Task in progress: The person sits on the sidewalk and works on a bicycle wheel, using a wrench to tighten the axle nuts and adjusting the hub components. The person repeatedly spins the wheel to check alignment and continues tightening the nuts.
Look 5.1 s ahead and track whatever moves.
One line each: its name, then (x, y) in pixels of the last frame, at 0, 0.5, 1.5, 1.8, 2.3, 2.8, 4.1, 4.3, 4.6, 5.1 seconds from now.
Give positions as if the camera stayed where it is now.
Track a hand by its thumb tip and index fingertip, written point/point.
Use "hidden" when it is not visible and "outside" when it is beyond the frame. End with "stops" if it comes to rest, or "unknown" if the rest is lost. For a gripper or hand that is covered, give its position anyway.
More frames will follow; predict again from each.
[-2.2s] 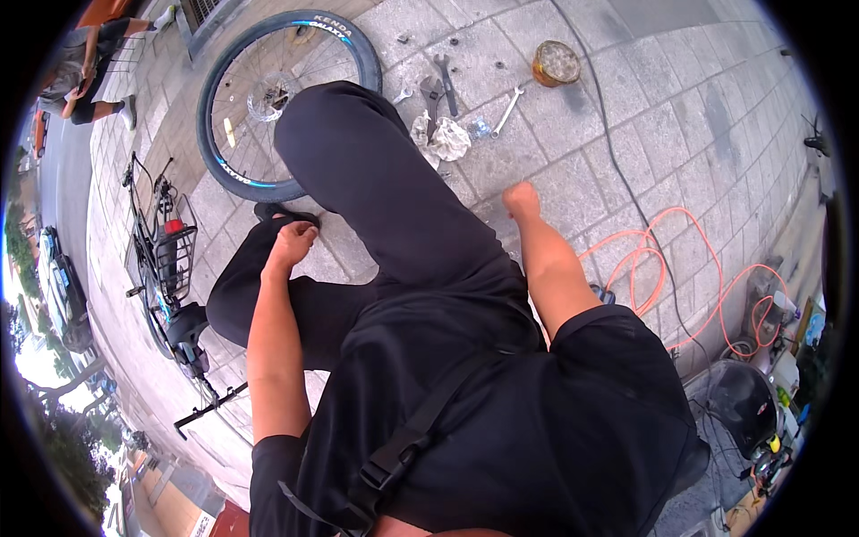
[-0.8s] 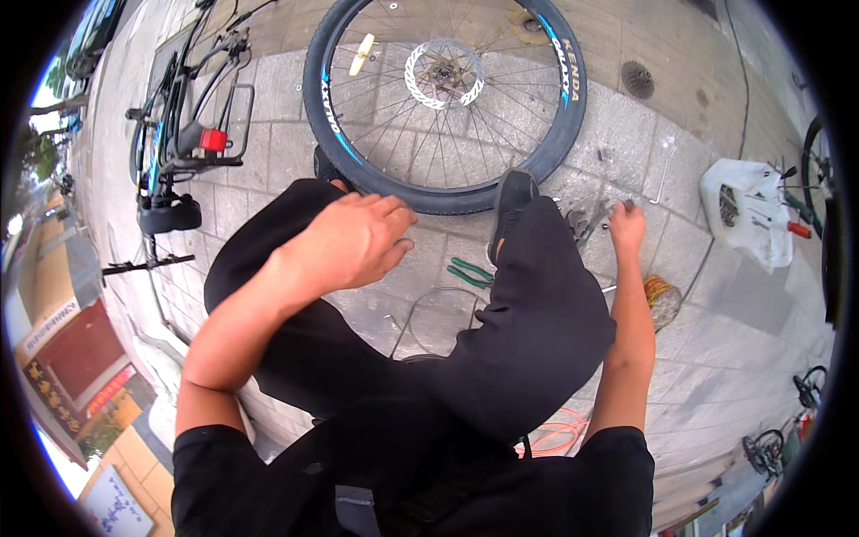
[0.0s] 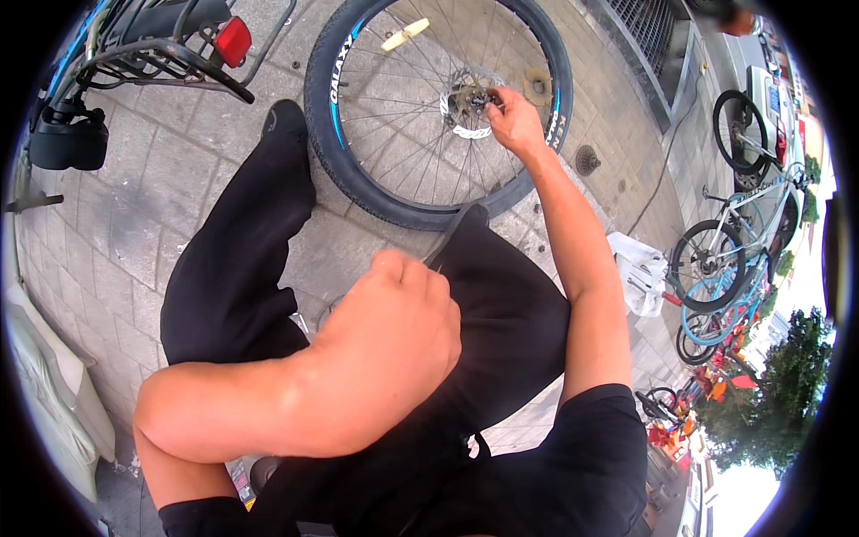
left hand: (402, 338)/(406, 317) (378, 342)/(383, 322) (384, 342)/(391, 322) (385, 342)/(391, 321) (391, 341)/(394, 322) (392, 337)/(399, 312) (395, 328)/(404, 303) (398, 323)/(404, 303) (402, 317)/(407, 299) (404, 286)/(404, 273)
right hand: (490, 106)/(492, 93) (487, 110)/(489, 102) (484, 110)/(486, 100) (484, 110)/(493, 104) (487, 97)/(498, 105) (484, 99)/(496, 104) (483, 98)/(493, 100) (484, 99)/(496, 110) (478, 102)/(489, 100) (473, 105)/(483, 104)

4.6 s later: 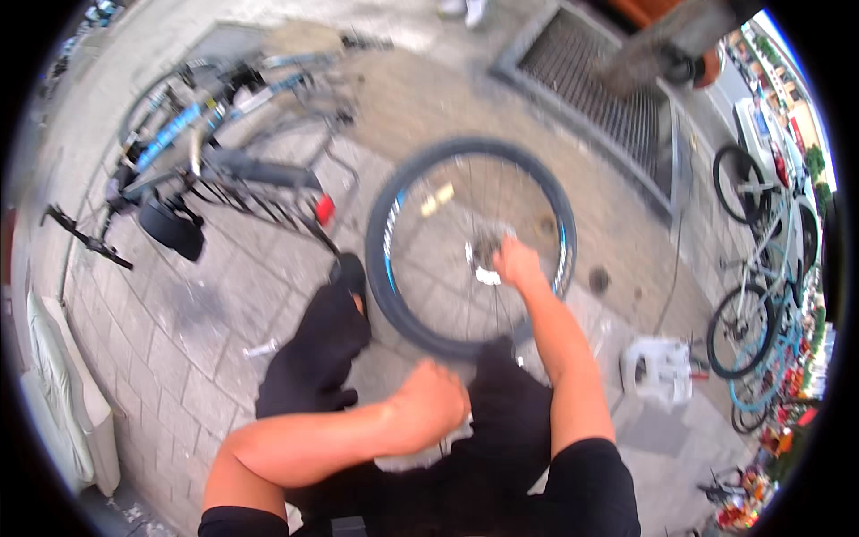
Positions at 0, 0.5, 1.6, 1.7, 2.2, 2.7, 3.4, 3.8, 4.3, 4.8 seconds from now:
left hand: (438, 410)/(442, 398) (440, 390)/(440, 382) (441, 390)/(441, 381) (438, 389)/(438, 379) (444, 389)/(439, 380) stops

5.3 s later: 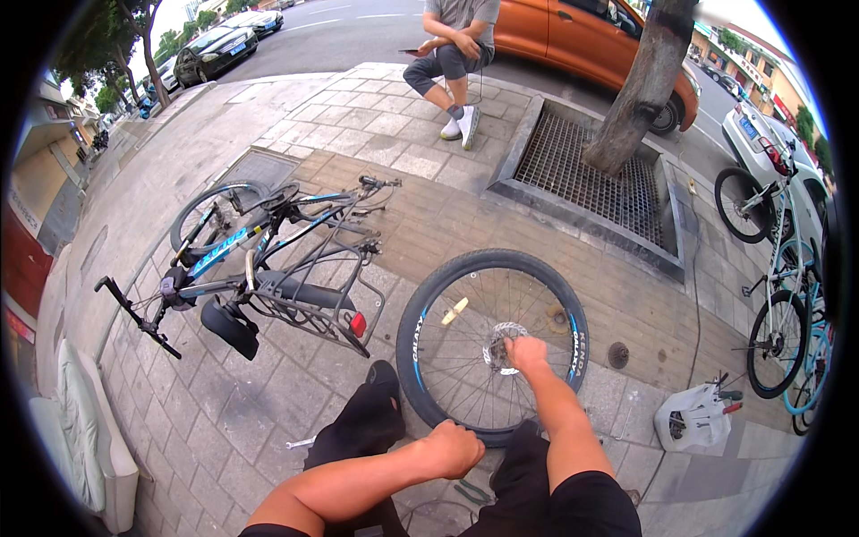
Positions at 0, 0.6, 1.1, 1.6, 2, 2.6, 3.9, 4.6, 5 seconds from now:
left hand: (466, 460)/(461, 453) (471, 460)/(466, 454) (469, 459)/(464, 453) (468, 460)/(464, 453) (467, 458)/(463, 451) (464, 461)/(465, 453) (464, 473)/(469, 463) (463, 473)/(467, 464) (469, 474)/(473, 473)
right hand: (509, 347)/(519, 345) (509, 346)/(520, 343) (507, 348)/(518, 345) (510, 349)/(520, 340) (513, 350)/(521, 345) (525, 345)/(528, 339) (526, 335)/(537, 338) (511, 347)/(523, 346) (513, 352)/(524, 345)

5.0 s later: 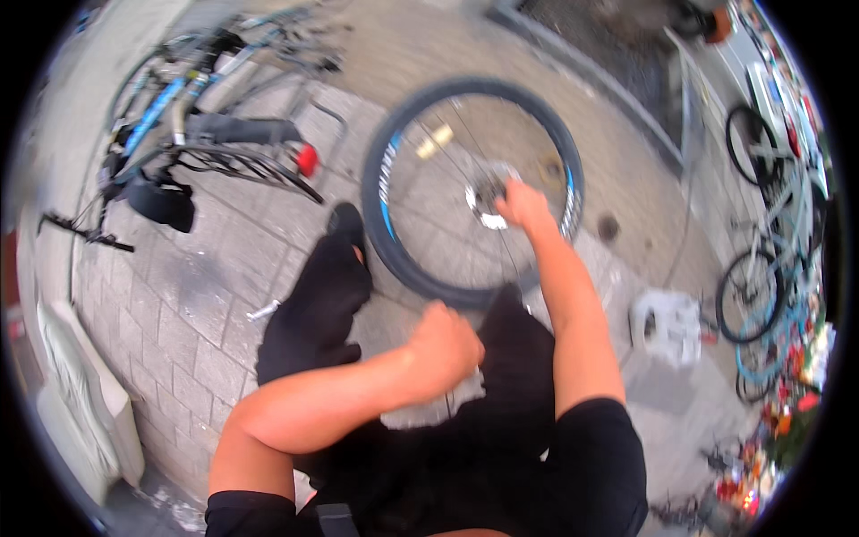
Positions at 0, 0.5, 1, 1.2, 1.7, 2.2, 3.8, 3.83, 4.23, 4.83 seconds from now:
left hand: (449, 357)/(453, 355) (456, 345)/(452, 342) (456, 346)/(452, 344) (453, 346)/(448, 344) (452, 346)/(446, 340) (447, 345)/(444, 335) (445, 348)/(442, 340) (444, 348)/(442, 340) (445, 349)/(444, 341) (443, 348)/(436, 340)

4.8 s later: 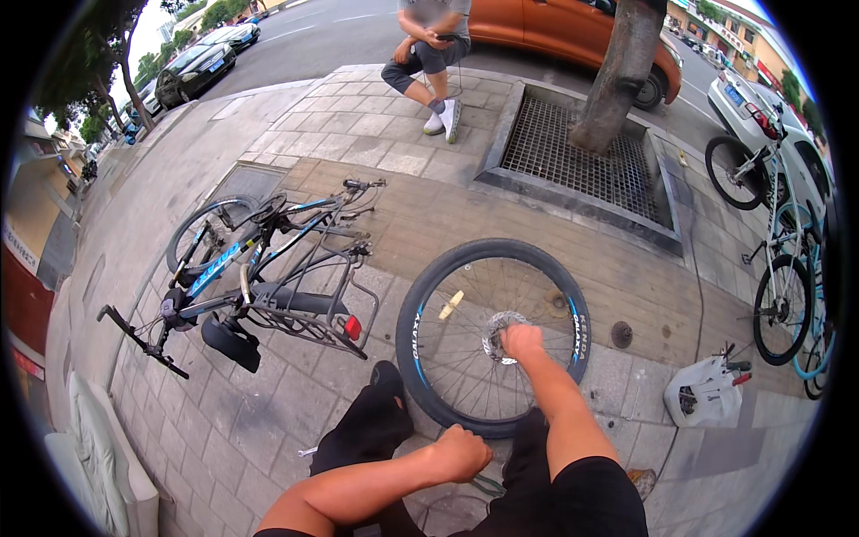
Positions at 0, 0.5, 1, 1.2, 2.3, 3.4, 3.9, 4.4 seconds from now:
left hand: (473, 464)/(468, 459) (477, 466)/(471, 461) (477, 466)/(474, 462) (477, 467)/(473, 464) (483, 465)/(486, 456) (484, 465)/(489, 455) (488, 468)/(490, 454) (482, 461)/(483, 460)

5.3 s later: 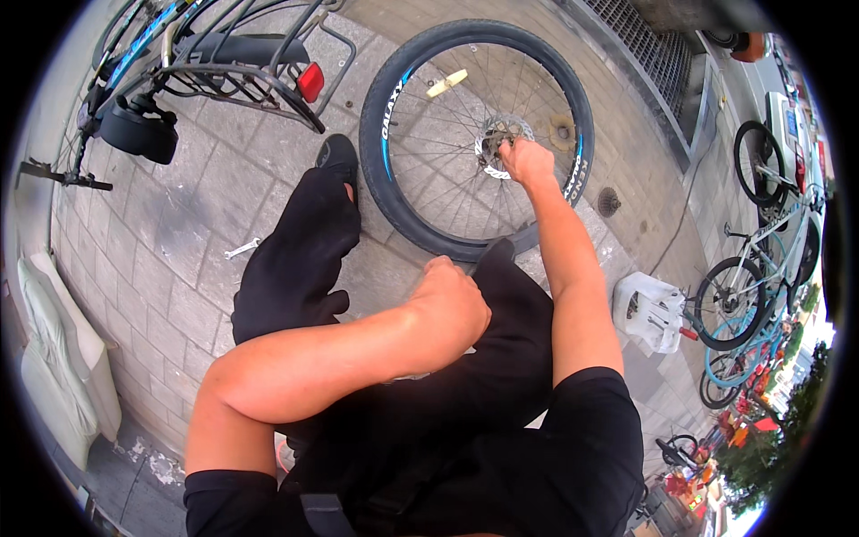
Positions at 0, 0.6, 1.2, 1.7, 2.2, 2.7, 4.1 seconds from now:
left hand: (436, 332)/(449, 314) (438, 333)/(445, 319) (439, 340)/(449, 320) (438, 337)/(448, 321) (443, 336)/(447, 321) (444, 337)/(452, 319) (470, 322)/(474, 304)

